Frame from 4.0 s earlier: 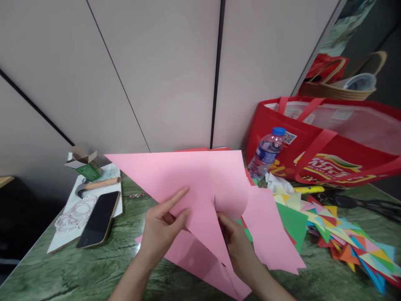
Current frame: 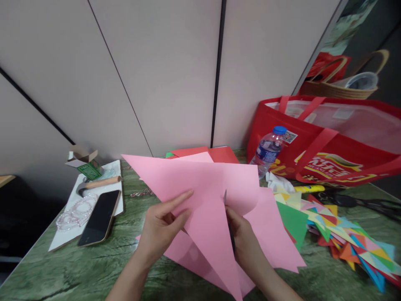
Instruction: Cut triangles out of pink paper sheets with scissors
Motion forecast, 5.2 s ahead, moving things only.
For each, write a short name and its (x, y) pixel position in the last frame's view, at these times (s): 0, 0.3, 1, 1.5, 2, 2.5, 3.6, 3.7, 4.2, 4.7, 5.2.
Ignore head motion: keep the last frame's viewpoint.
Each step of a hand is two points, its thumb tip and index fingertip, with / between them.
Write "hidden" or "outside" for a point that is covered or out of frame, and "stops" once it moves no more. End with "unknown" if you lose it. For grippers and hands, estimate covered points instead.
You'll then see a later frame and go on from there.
black-handled scissors: (229, 222) (229, 222) (229, 219) (229, 225) (227, 220) (230, 218) (230, 214) (232, 208) (234, 208) (235, 206) (238, 205)
pink paper sheet, triangular: (199, 198) (199, 198) (200, 197) (197, 196) (197, 201) (200, 201) (201, 202) (203, 205) (205, 204) (205, 205) (206, 208)
left hand: (189, 212)/(192, 193) (189, 212)/(191, 192) (190, 212)/(192, 192) (182, 208)/(177, 183) (183, 209)/(184, 191) (187, 212)/(188, 192) (189, 213)/(191, 191) (191, 215)/(193, 194) (192, 216)/(193, 192) (194, 215)/(194, 192) (196, 218)/(196, 194)
right hand: (211, 223)/(208, 210) (211, 223)/(208, 210) (213, 223)/(210, 214) (213, 224)/(211, 216) (211, 224)/(206, 209) (212, 223)/(210, 208) (214, 224)/(211, 204) (218, 223)/(214, 205) (221, 221)/(219, 209) (219, 220)/(219, 209) (217, 214)/(219, 203)

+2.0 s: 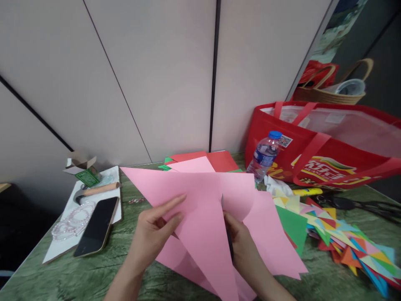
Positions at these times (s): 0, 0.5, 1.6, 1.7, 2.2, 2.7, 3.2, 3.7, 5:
black-handled scissors: (227, 227) (230, 224) (230, 220) (232, 214) (234, 214) (234, 212) (237, 211) (235, 211) (257, 198)
pink paper sheet, triangular: (195, 207) (199, 208) (200, 209) (202, 211) (204, 211) (204, 212) (205, 215) (202, 217) (151, 216)
left hand: (182, 216)/(183, 197) (186, 219)/(187, 198) (189, 220)/(190, 198) (190, 222)/(192, 200) (192, 223)/(192, 198) (194, 222)/(194, 198) (195, 225)/(195, 201) (193, 224)/(193, 198) (151, 211)/(144, 185)
right hand: (211, 231)/(206, 215) (212, 229)/(210, 214) (214, 231)/(210, 210) (218, 230)/(213, 211) (220, 228)/(218, 215) (219, 227)/(219, 216) (216, 220)/(218, 209) (216, 218)/(216, 208) (239, 199)/(246, 195)

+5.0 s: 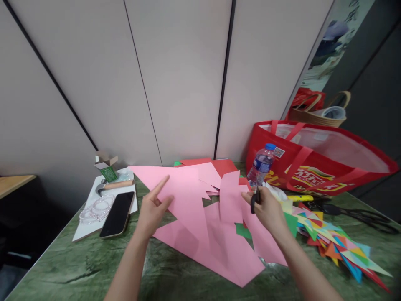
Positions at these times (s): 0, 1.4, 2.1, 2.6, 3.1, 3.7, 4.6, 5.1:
black-handled scissors: (256, 195) (225, 171) (229, 207) (231, 209) (236, 205) (245, 200) (248, 199) (247, 206)
pink paper sheet, triangular: (182, 191) (202, 168) (202, 168) (202, 168) (202, 168) (202, 168) hidden hidden
pink paper strip: (231, 197) (240, 206) (254, 203) stops
creased pointed pink paper sheet: (216, 248) (216, 248) (212, 240) (207, 242) (206, 234) (207, 208) (203, 189) (180, 162)
left hand: (174, 195)/(166, 177) (180, 233)/(186, 203) (165, 242)/(176, 213) (167, 226)/(164, 223) (163, 221)/(158, 217) (177, 193)/(171, 182) (194, 206)/(194, 193) (187, 189)/(173, 171)
right hand: (241, 195)/(247, 193) (218, 173)/(223, 171) (222, 210)/(226, 206) (224, 212)/(226, 207) unknown

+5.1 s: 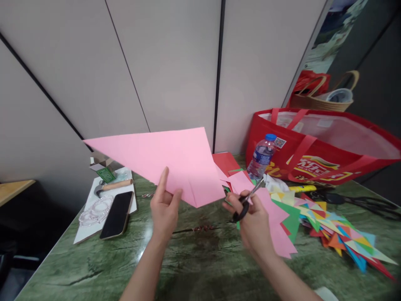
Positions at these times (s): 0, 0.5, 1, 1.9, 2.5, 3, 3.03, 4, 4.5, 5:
black-handled scissors: (246, 203) (218, 210) (202, 226) (213, 214) (233, 198) stops
creased pointed pink paper sheet: (172, 161) (169, 173) (161, 165) (176, 171) (190, 176) (190, 176) (190, 176) (191, 177) (188, 175) (173, 170)
left hand: (183, 189)/(167, 171) (191, 200)/(176, 185) (172, 189)/(151, 175) (179, 192)/(162, 175) (190, 201)/(181, 179) (188, 200)/(179, 178) (188, 200)/(179, 178) (186, 198)/(178, 178) (185, 197)/(177, 177) (181, 195)/(171, 176)
right hand: (229, 197)/(239, 197) (201, 206)/(216, 202) (192, 235)/(193, 226) (203, 213)/(205, 211) (220, 197)/(227, 190) (219, 198)/(225, 193) (219, 199)/(225, 193) (219, 198)/(226, 194) (223, 194)/(230, 193) (222, 196)/(229, 192)

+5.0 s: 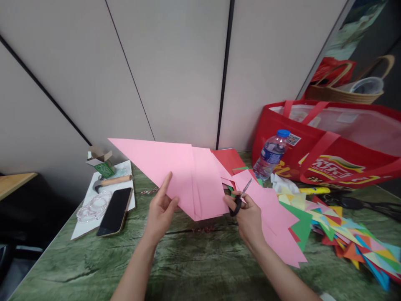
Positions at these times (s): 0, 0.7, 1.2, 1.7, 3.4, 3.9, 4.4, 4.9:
black-handled scissors: (239, 200) (249, 194) (245, 188) (243, 189) (206, 240) (208, 236) stops
creased pointed pink paper sheet: (170, 170) (173, 174) (143, 171) (158, 167) hidden hidden hidden (180, 174)
pointed pink paper sheet: (210, 184) (218, 180) (205, 176) (211, 173) (215, 161) stops
left hand: (179, 196)/(169, 175) (172, 195)/(162, 174) (153, 193)/(142, 172) (161, 193)/(155, 172) unknown
right hand: (225, 198)/(233, 193) (237, 190)/(244, 187) (232, 184)/(237, 182) (230, 187)/(235, 183) (198, 263)/(193, 239) (199, 252)/(194, 235) (198, 250)/(195, 235) (196, 249)/(196, 236)

